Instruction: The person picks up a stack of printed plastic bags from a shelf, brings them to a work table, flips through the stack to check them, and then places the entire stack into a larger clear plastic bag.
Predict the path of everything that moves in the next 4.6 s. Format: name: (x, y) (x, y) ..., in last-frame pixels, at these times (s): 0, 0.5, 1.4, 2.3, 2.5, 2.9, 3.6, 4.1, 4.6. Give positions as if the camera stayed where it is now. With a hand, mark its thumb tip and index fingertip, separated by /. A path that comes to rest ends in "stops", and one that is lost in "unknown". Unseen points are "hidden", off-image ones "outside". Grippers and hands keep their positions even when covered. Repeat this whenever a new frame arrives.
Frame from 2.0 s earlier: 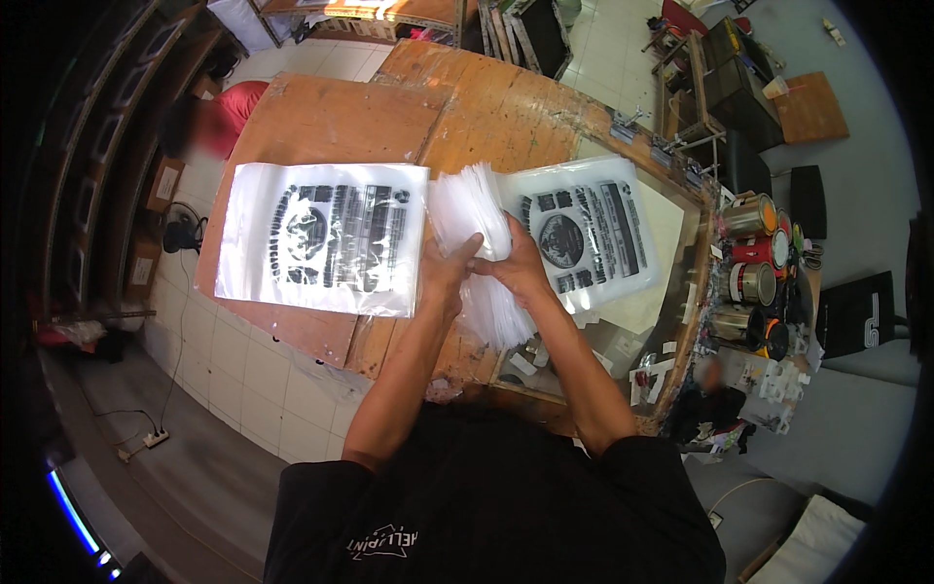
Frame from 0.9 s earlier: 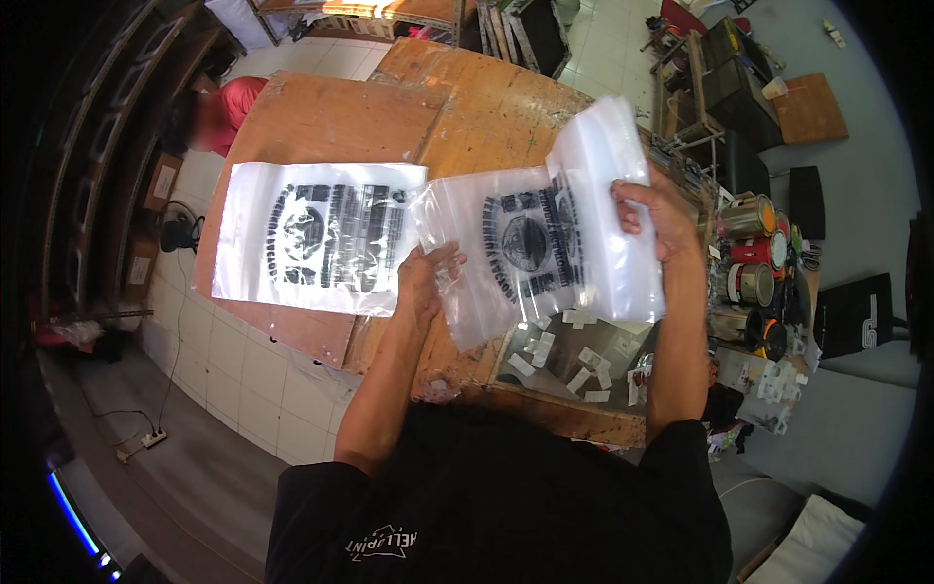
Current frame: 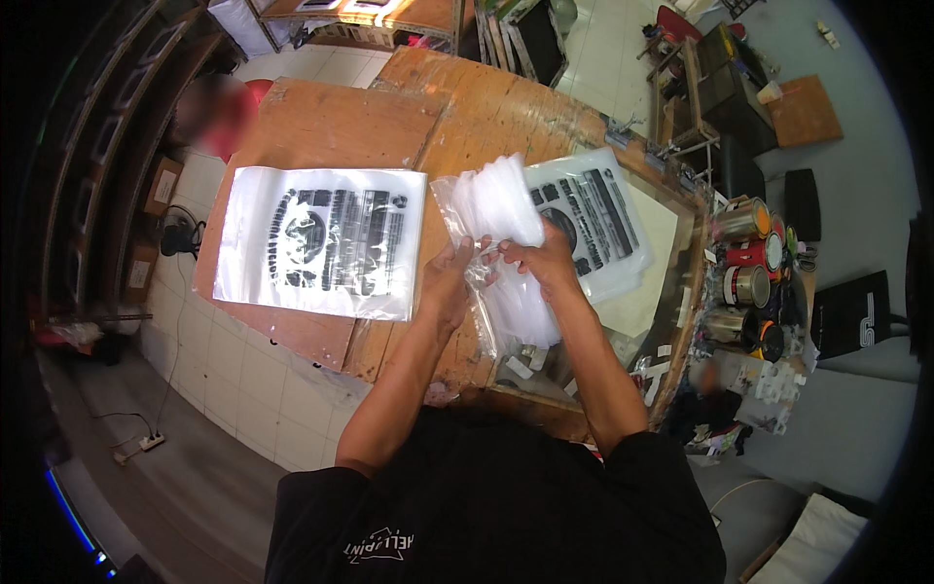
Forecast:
stack of printed plastic bags: (537, 241) (544, 235) (615, 227) (542, 241) (551, 233) (586, 232) (593, 234) (628, 181) (606, 102)
left hand: (472, 242)/(480, 235) (499, 253)/(494, 236) (502, 205)/(511, 202) (579, 158)/(552, 157) (591, 171)/(563, 169) (582, 162)/(550, 167) (548, 143)/(549, 157) (644, 103)/(636, 99) (792, 32)/(763, 21)
right hand: (503, 247)/(510, 222) (508, 237)/(523, 206) (651, 177)/(645, 124) (539, 211)/(573, 144) (544, 208)/(582, 157) (538, 191)/(603, 160) (544, 200)/(604, 160) (584, 238)/(576, 234) (557, 211)/(528, 183)

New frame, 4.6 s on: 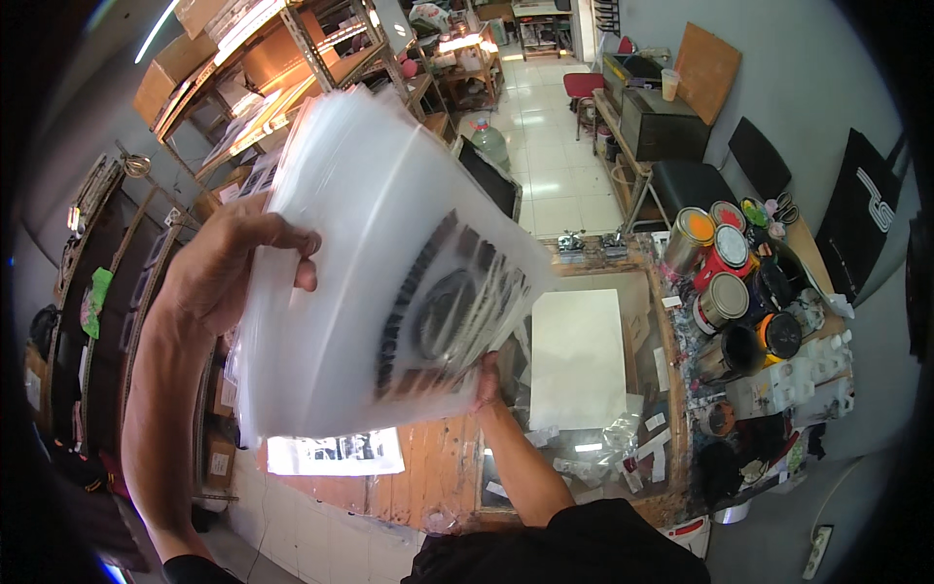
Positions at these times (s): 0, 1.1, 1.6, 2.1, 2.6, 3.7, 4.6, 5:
stack of printed plastic bags: (401, 285) (483, 380) (453, 311) (482, 347) (471, 371) (433, 356) (467, 339) (479, 377)
left hand: (297, 232)/(311, 226) (407, 397)/(413, 394) (400, 396)/(394, 380) (399, 373)/(401, 363) (419, 375)/(424, 370) (459, 394)/(446, 369) (439, 387)/(438, 373) (437, 376)/(440, 374)
right hand: (478, 355)/(451, 343) (548, 339)/(552, 331) (549, 340)/(556, 327) (558, 302)/(560, 286) (518, 360)/(530, 326) (422, 393)/(401, 318) (495, 373)/(507, 361) (533, 360)/(543, 351)

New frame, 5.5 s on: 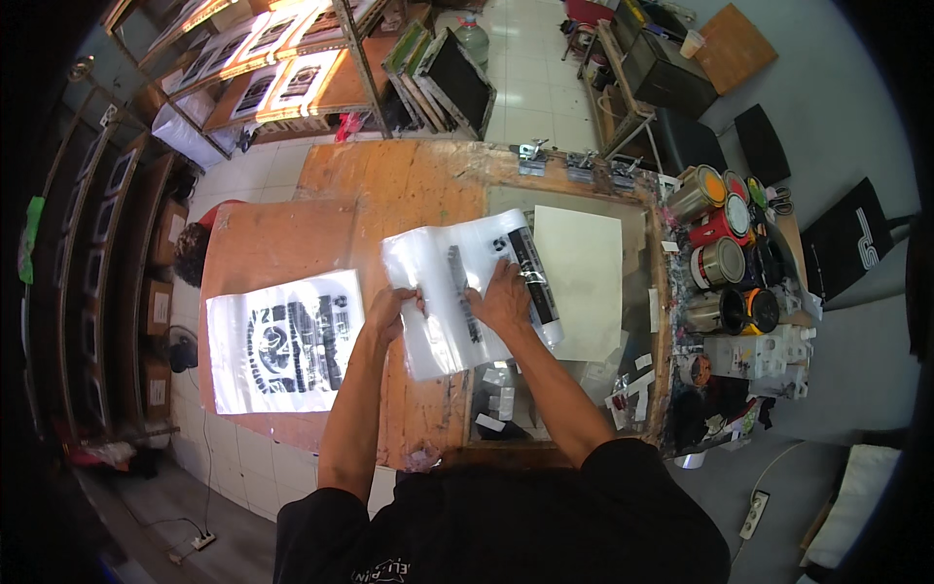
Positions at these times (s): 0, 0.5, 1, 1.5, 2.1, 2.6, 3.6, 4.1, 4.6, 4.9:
stack of printed plastic bags: (464, 295) (479, 291) (503, 285) (508, 233) (489, 256) (489, 283) (478, 280) (454, 283) (413, 222) (430, 272)
left hand: (414, 290)/(420, 291) (414, 287)/(421, 288) (409, 287)/(418, 287) (417, 300)/(408, 283) (381, 288)/(384, 288) (386, 290)/(395, 286) (394, 291)/(400, 283) (419, 277)/(426, 268) (438, 305)/(428, 278) (462, 334)/(436, 288)
right hand: (479, 290)/(504, 268) (527, 260)/(532, 249) (572, 243)/(577, 237) (598, 273)/(607, 256) (602, 254)/(604, 235) (566, 278)/(571, 238) (567, 274)/(573, 257) (499, 282)/(515, 268) (461, 303)/(474, 278) (438, 341)/(460, 229)

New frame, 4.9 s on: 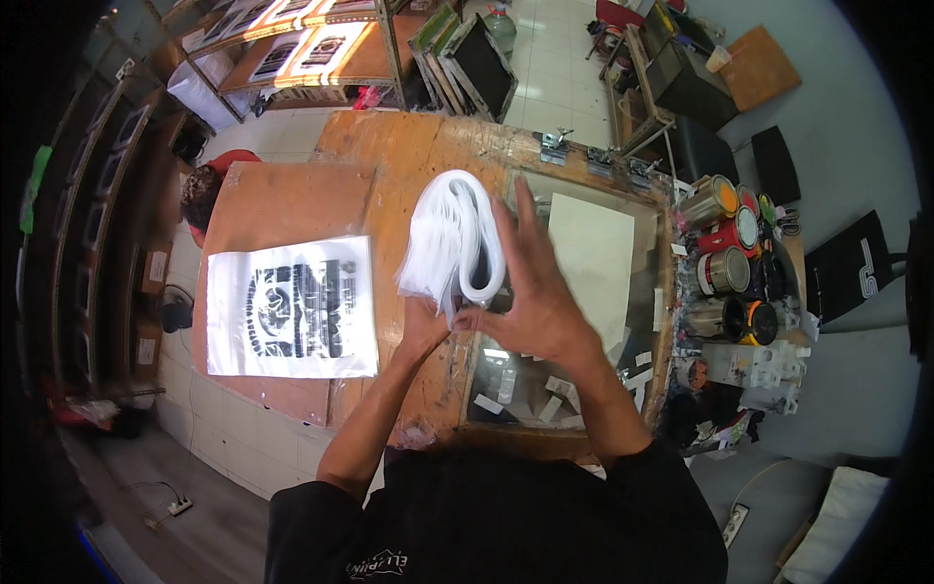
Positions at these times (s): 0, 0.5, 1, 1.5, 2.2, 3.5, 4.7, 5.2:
stack of printed plastic bags: (454, 241) (441, 245) (464, 234) (463, 278) (458, 276) (494, 274) stops
left hand: (476, 309)/(453, 260) (468, 297)/(457, 273) (438, 285)/(438, 268) (399, 270)/(408, 271) (405, 266)/(410, 267) (395, 266)/(404, 265) (401, 265)/(406, 263) (408, 266)/(412, 262)
right hand: (458, 309)/(497, 197) (413, 267)/(433, 155) (493, 290)/(513, 272) (519, 275)/(538, 259) (468, 271)/(497, 245) (579, 262)/(590, 248) (602, 317)/(600, 318) (629, 277)/(592, 279)

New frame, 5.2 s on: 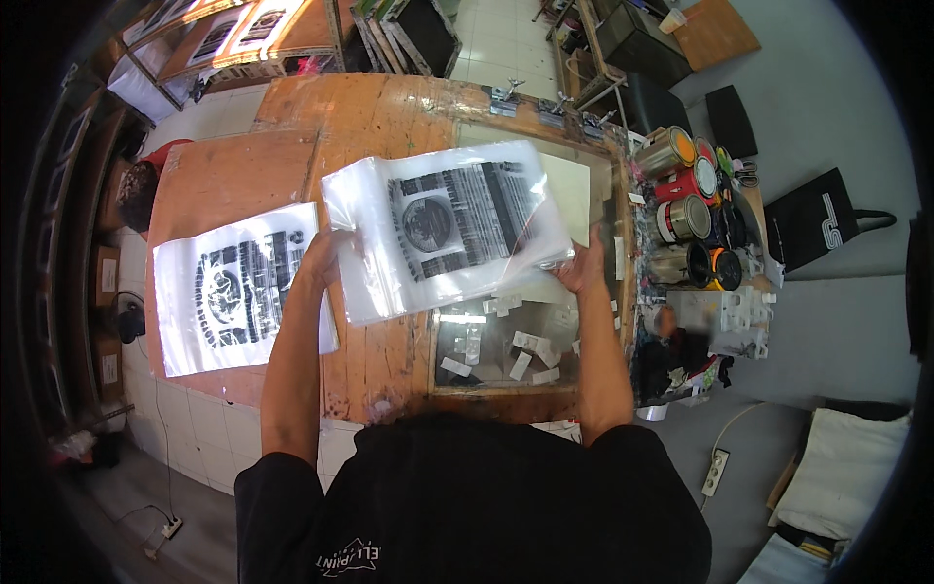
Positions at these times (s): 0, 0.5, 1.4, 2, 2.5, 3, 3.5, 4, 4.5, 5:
stack of printed plastic bags: (442, 226) (443, 231) (437, 232) (440, 230) (439, 230) (435, 232) (411, 232) (417, 176) (424, 212) (443, 200)
left hand: (356, 231)/(360, 226) (349, 228)/(361, 226) (353, 233)/(360, 235) (352, 235)/(358, 233) (346, 237)/(349, 229) (351, 233)/(353, 231) (358, 230)/(362, 232) (393, 229)/(390, 209) (432, 256)/(385, 215) (410, 247)/(401, 230)
right hand: (587, 225)/(548, 228) (403, 271)/(413, 248) (432, 269)/(434, 251) (586, 231)/(562, 228) (535, 228)/(561, 216) (529, 222)/(551, 210) (464, 226)/(496, 191) (454, 224)/(463, 206) (401, 250)/(414, 143) (517, 247)/(560, 189)

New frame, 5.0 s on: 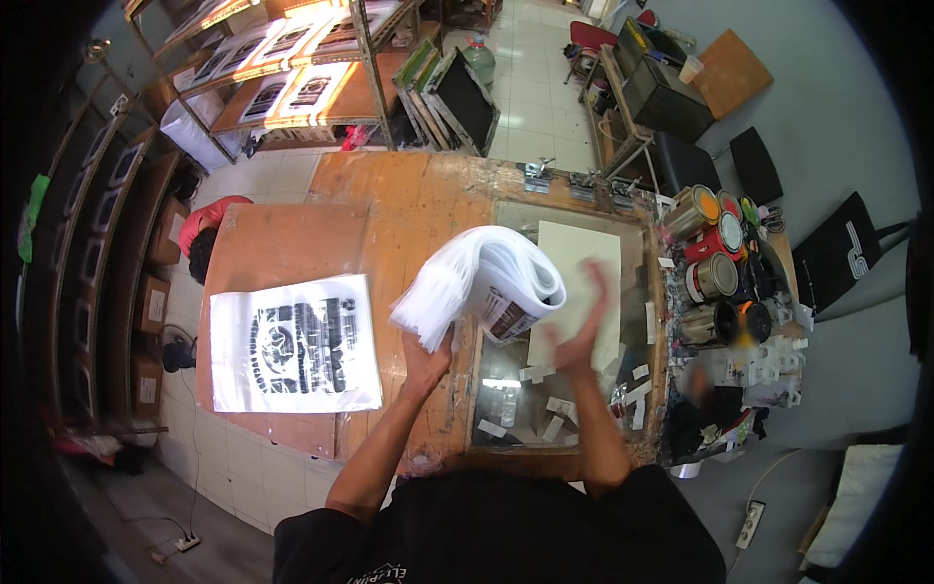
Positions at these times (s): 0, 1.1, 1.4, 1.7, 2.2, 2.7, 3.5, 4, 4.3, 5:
stack of printed plastic bags: (479, 277) (446, 277) (456, 255) (477, 254) (479, 281) (477, 294) stops
left hand: (450, 320)/(442, 304) (412, 212)/(411, 210) (365, 242)/(367, 236) (390, 320)/(385, 306) (381, 284)/(386, 286) (386, 295)/(391, 291) (524, 277)/(509, 247) (510, 286)/(490, 259) (504, 279)/(479, 251) (483, 285)/(459, 258)
right hand: (540, 321)/(580, 265) (513, 292)/(503, 283) (547, 279)/(555, 256) (553, 299)/(563, 283) (560, 259)/(566, 253) (552, 269)/(556, 261) (556, 274)/(560, 265) stops

